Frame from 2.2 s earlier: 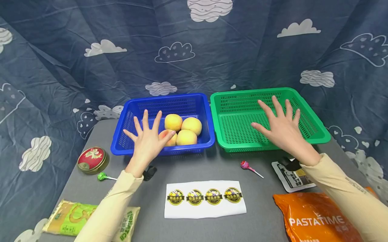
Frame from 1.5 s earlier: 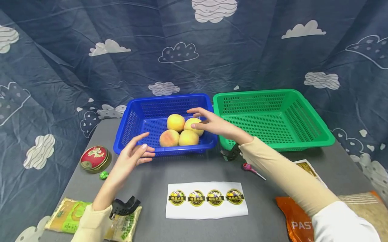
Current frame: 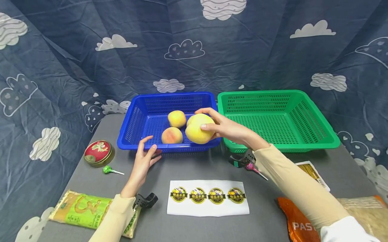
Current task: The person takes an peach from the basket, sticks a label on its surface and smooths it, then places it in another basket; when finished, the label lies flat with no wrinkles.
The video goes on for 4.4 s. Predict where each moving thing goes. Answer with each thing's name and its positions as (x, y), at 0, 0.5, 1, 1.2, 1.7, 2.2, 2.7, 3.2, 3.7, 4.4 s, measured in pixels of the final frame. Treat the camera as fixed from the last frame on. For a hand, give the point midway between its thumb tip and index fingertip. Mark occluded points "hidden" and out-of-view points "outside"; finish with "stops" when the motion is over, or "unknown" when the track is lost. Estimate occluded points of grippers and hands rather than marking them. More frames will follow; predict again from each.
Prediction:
yellow peach: (200, 128) (217, 158) (219, 168) stops
round yellow and black label: (236, 195) (236, 195) (236, 195) (236, 195) (236, 195) (236, 195) (235, 197) (226, 170) (219, 166) (221, 164)
left hand: (159, 142) (160, 141) (160, 141) (160, 141) (162, 141) (215, 194) (226, 214) (227, 213) (220, 165) (222, 162)
right hand: (203, 120) (218, 149) (218, 163) (218, 162) (226, 162) (239, 183) (241, 190) (235, 164) (229, 159) (225, 165)

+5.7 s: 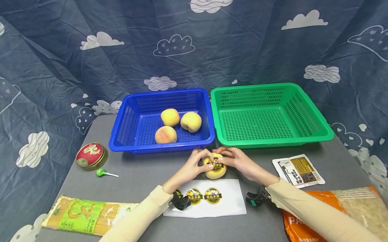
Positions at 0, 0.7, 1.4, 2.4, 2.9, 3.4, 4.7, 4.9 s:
yellow peach: (215, 165) (215, 165) (214, 166) (215, 166) (239, 143) (243, 123) (233, 131) (233, 131)
round yellow and black label: (215, 164) (215, 164) (214, 163) (215, 164) (239, 141) (244, 120) (233, 129) (233, 129)
left hand: (219, 163) (220, 160) (218, 159) (226, 165) (247, 143) (254, 121) (203, 119) (180, 132)
right hand: (223, 156) (224, 157) (224, 160) (244, 153) (275, 138) (276, 140) (274, 139) (268, 130)

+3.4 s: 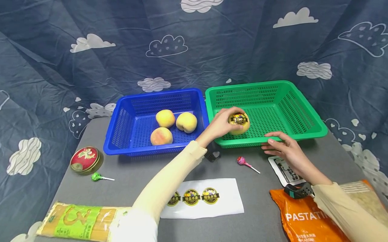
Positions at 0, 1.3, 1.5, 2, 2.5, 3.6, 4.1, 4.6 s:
yellow peach: (238, 122) (228, 131) stops
yellow peach with a red blush: (161, 137) (161, 137) (161, 137) (161, 137) (161, 137) (165, 124) (191, 144) (211, 165)
round yellow and black label: (238, 119) (228, 128) stops
left hand: (249, 120) (197, 119) (175, 133) (148, 147) (146, 142) stops
right hand: (271, 138) (269, 137) (262, 129) (205, 109) (166, 124) (172, 117) (197, 136) (211, 159)

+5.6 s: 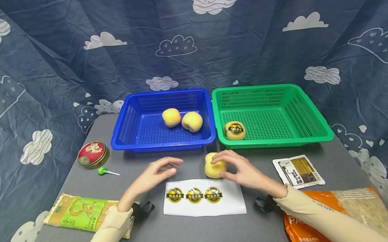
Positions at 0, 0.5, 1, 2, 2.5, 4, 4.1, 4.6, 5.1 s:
round yellow and black label: (213, 195) (213, 195) (215, 197) (217, 164) stops
left hand: (185, 165) (210, 211) (210, 210) (216, 165) (219, 165) (222, 161) (223, 161) (221, 158) (220, 157)
right hand: (221, 169) (224, 199) (223, 194) (224, 164) (223, 164) (227, 157) (227, 157) (223, 161) (224, 160)

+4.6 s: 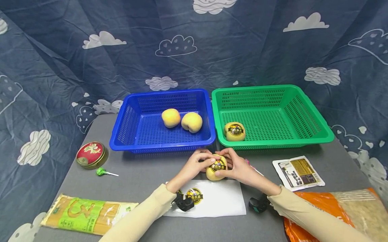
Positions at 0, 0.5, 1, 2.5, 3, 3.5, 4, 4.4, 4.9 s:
yellow peach with a red blush: (216, 168) (216, 168) (216, 168) (215, 168) (216, 169) (241, 160) (261, 125) (260, 129) (256, 133)
round yellow and black label: (218, 165) (216, 165) (216, 166) (216, 167) (217, 166) (242, 159) (262, 123) (262, 127) (258, 132)
left hand: (221, 159) (220, 158) (220, 158) (218, 162) (225, 166) (249, 159) (270, 123) (272, 128) (267, 124)
right hand: (223, 162) (224, 161) (225, 158) (224, 166) (244, 156) (279, 141) stops

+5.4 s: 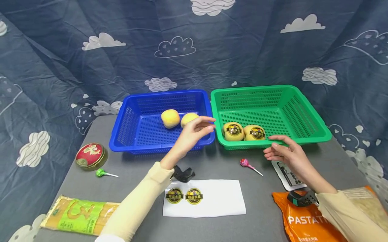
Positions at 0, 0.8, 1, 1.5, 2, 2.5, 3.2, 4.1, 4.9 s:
yellow peach: (190, 120) (190, 120) (190, 120) (189, 124) (186, 129) (187, 115) (211, 159) (211, 165) (211, 165)
left hand: (219, 124) (168, 140) (167, 140) (168, 141) (168, 142) (168, 141) (169, 142) (168, 141) (197, 193)
right hand: (275, 140) (209, 107) (195, 106) (190, 120) (187, 127) (189, 111) (215, 154) (213, 161) (208, 202)

